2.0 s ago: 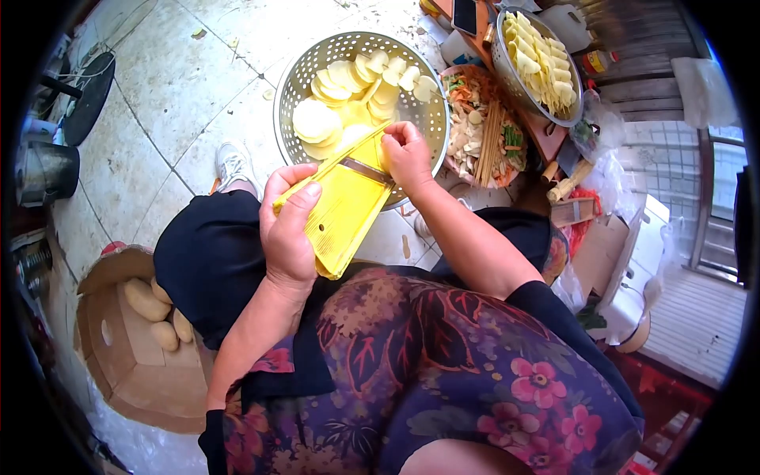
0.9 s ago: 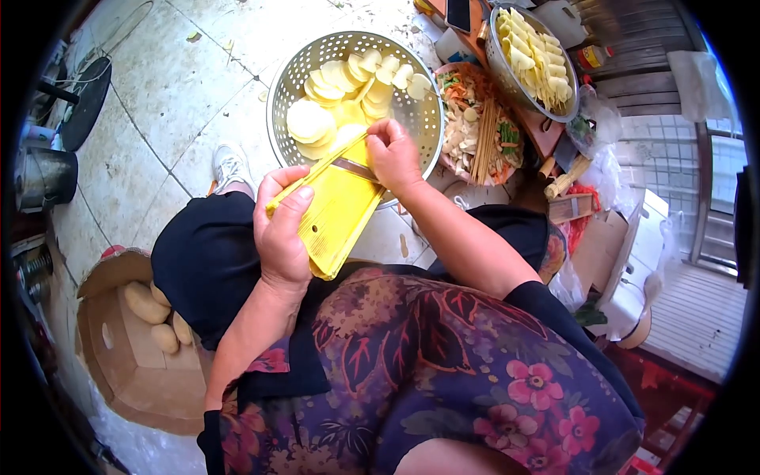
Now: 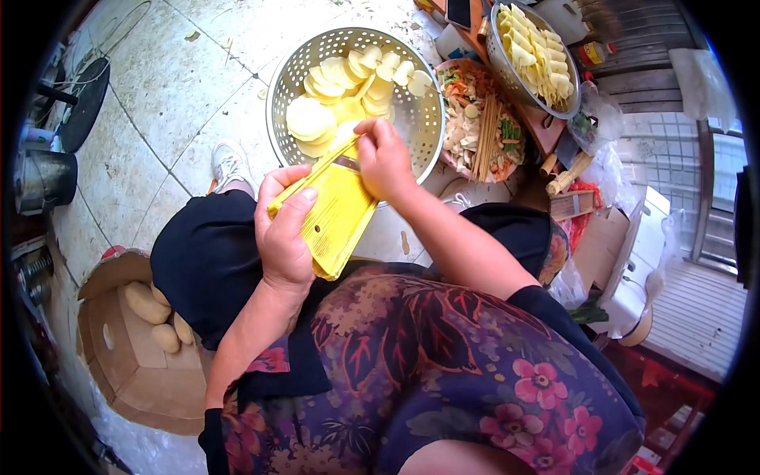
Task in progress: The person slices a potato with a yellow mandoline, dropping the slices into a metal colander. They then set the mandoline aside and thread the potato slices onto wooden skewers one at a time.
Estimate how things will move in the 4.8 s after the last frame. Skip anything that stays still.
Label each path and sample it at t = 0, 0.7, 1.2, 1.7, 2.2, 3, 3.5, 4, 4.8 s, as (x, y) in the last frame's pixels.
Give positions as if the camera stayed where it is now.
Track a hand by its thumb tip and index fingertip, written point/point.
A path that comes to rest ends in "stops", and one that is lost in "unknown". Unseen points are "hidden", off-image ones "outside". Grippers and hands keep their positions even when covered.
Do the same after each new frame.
yellow mandoline slicer: (338, 202) (341, 199) (340, 200) (342, 199) (341, 201) (354, 194) (361, 192) (351, 188) (352, 193)
small potato end piece: hidden (377, 150) (361, 171) (340, 196) (366, 154) (368, 155) (376, 154) (369, 158) (357, 166)
left hand: (308, 191)/(309, 173) (299, 186)/(303, 167) (298, 189)/(304, 168) (299, 189)/(304, 168) (300, 192)/(304, 169) (320, 179)/(322, 157) (332, 175)/(334, 149) (323, 178)/(323, 153) (325, 179)/(323, 155)
right hand: (364, 140)/(363, 134) (385, 152)/(383, 145) (370, 176)/(370, 164) (357, 195)/(354, 183) (370, 156)/(371, 156) (372, 153)/(376, 153) (373, 132)/(378, 139) (370, 118)/(371, 114) (362, 131)/(358, 125)

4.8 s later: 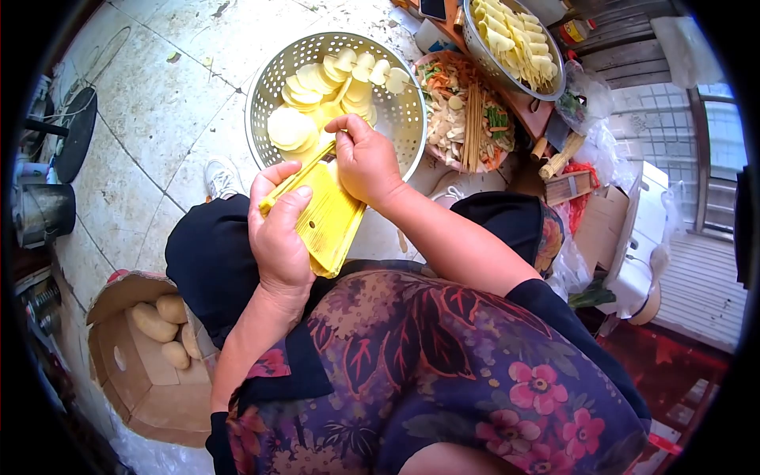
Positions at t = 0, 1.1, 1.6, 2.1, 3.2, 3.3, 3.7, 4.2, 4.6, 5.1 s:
small potato end piece: (336, 171) (350, 177) (345, 186) (341, 182) hidden hidden hidden hidden hidden hidden
right hand: (337, 136)/(333, 131) (353, 172)/(354, 167) (353, 204)/(353, 183) (335, 180)/(347, 178) (297, 155)/(290, 142) (300, 149)/(295, 142) (314, 139)/(307, 144) (323, 129)/(320, 128) (302, 149)/(296, 137) (320, 133)/(316, 133)

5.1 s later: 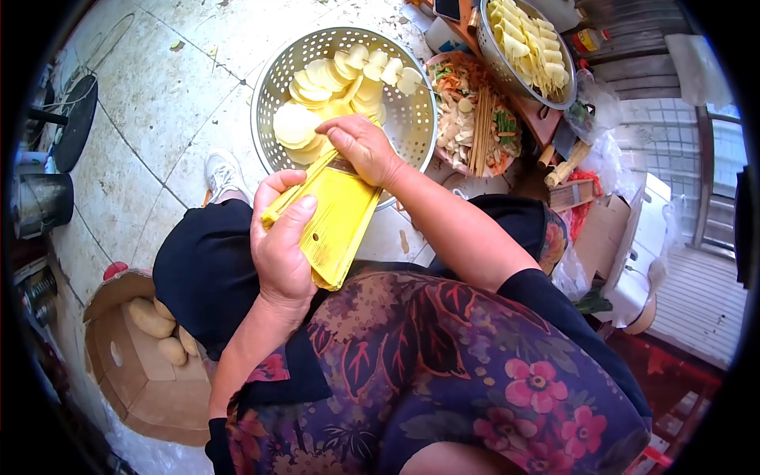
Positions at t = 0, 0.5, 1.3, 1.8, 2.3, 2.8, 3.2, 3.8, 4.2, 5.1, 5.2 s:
yellow mandoline slicer: (335, 208) (351, 224) (433, 258) (486, 221) (583, 166) (557, 166) (553, 149) (548, 148) (555, 138) stops
left hand: (305, 199)/(303, 177) (291, 250)/(291, 198) (333, 374)/(349, 298) (435, 327)/(430, 262) (521, 274)/(524, 193) (296, 207)/(282, 170) (254, 194)/(245, 162) (250, 158)/(251, 136) (364, 169)/(363, 145) (381, 144)/(381, 124) (375, 118)/(375, 103)
right hand: (331, 134)/(326, 133) (395, 156)/(398, 137) (475, 166)/(470, 157) (453, 240)/(419, 227) (573, 202)/(558, 192) (566, 176)/(557, 172) (561, 159)/(551, 156) (560, 148)/(559, 146) (519, 135)/(518, 136) (480, 143)/(489, 143) (479, 143)/(488, 142)

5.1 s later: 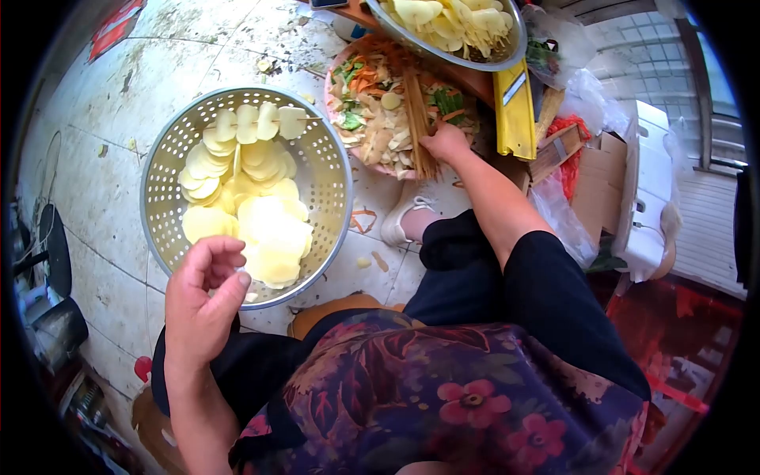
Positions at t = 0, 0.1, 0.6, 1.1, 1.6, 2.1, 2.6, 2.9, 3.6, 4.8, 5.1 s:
bunch of wooden skewers: (419, 125) (419, 125) (425, 120) (413, 102) (324, 155) (316, 138) (375, 197) (355, 188) (349, 180) (286, 102) (306, 162)
skewer threaded with potato slices: (258, 122) (258, 122) (258, 122) (258, 122) (258, 122) (258, 122) (258, 122) (258, 122) (258, 122) (253, 123) (258, 185)
left hand: (244, 278)/(239, 248) (225, 253)/(222, 226) (209, 232)/(209, 212) (209, 248)/(208, 226) (278, 277)/(249, 266) (258, 272)/(254, 265) (228, 266)/(228, 262) (232, 263)/(232, 264) (242, 256)/(234, 242) (213, 273)/(201, 252) (208, 228)/(207, 217)
right hand: (422, 139)/(435, 131) (421, 139)/(434, 131) (431, 135)/(439, 131) (432, 134)/(437, 132) (353, 186)/(343, 192) (337, 166)/(324, 173) (374, 217)/(373, 223) (357, 201)/(359, 200) (350, 191)/(354, 189) (311, 124)/(318, 115) (328, 199)/(335, 193)

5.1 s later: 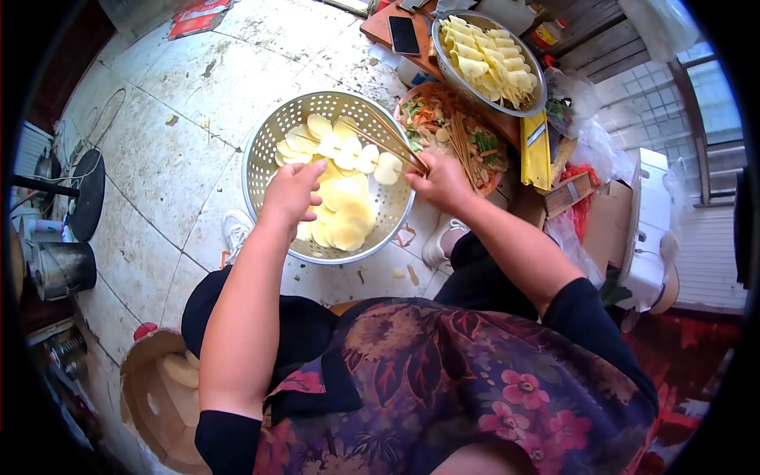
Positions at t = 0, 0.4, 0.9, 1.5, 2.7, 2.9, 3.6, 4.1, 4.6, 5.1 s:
bunch of wooden skewers: (397, 150) (427, 203) (446, 166) (428, 162) (412, 173) (411, 173) (417, 180) (412, 179) (417, 174) (408, 185)
skewer threaded with potato slices: (360, 157) (362, 205) (396, 168) (383, 163) (372, 178) (371, 177) (368, 183) (363, 187) (373, 180) (361, 193)
left hand: (323, 170)/(310, 171) (333, 167)/(338, 159) (345, 221)/(330, 210) (328, 218)/(326, 215) (358, 242)/(340, 227) (366, 233)/(353, 213) (314, 173)/(311, 168) (286, 164)/(282, 157) (306, 194)/(304, 177) (289, 159)/(291, 154)
right hand: (409, 176)/(413, 175) (408, 247)/(410, 231) (429, 201)/(431, 195) (414, 191)/(414, 187) (402, 200)/(401, 198) (401, 199)/(401, 197) (407, 210)/(407, 207) (408, 215)/(408, 215) (412, 208)/(410, 209) (403, 220)/(406, 221)

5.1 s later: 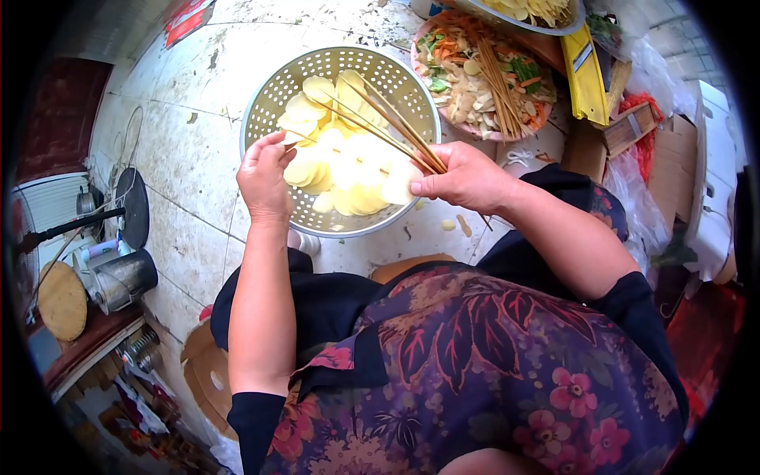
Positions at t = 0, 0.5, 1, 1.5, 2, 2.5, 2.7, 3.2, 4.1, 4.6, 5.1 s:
bunch of wooden skewers: (411, 142) (404, 148) (406, 149) (403, 152) (405, 151) (408, 140) (420, 115) (423, 118) (408, 138) (408, 143) (402, 154)
skewer threaded with potato slices: (360, 160) (352, 170) (352, 170) (355, 173) (352, 172) (354, 163) (364, 129) (363, 125) (349, 162) (353, 163) (347, 169)
thin potato slice: (289, 145) (261, 141) (266, 144) (278, 149) (299, 155) (303, 146) (321, 101) (323, 98) (303, 145) (310, 148) (304, 153)
left hand: (275, 141)/(279, 133) (257, 145)/(249, 135) (259, 144)/(254, 134) (266, 146)/(273, 136) (282, 146)/(291, 145) (290, 140)/(297, 141) (323, 148)/(321, 148) (383, 189)/(376, 177) (263, 139)/(255, 129) (264, 140)/(261, 134) (266, 138)/(266, 133)
right hand: (410, 188)/(416, 186) (405, 195)/(408, 191) (406, 194)/(408, 191) (408, 197)/(407, 189) (408, 197)/(405, 190) (409, 185)/(406, 176) (415, 164)/(412, 156) (419, 165)/(414, 157) (413, 190)/(411, 183) (414, 189)/(410, 181) (412, 198)/(410, 185)

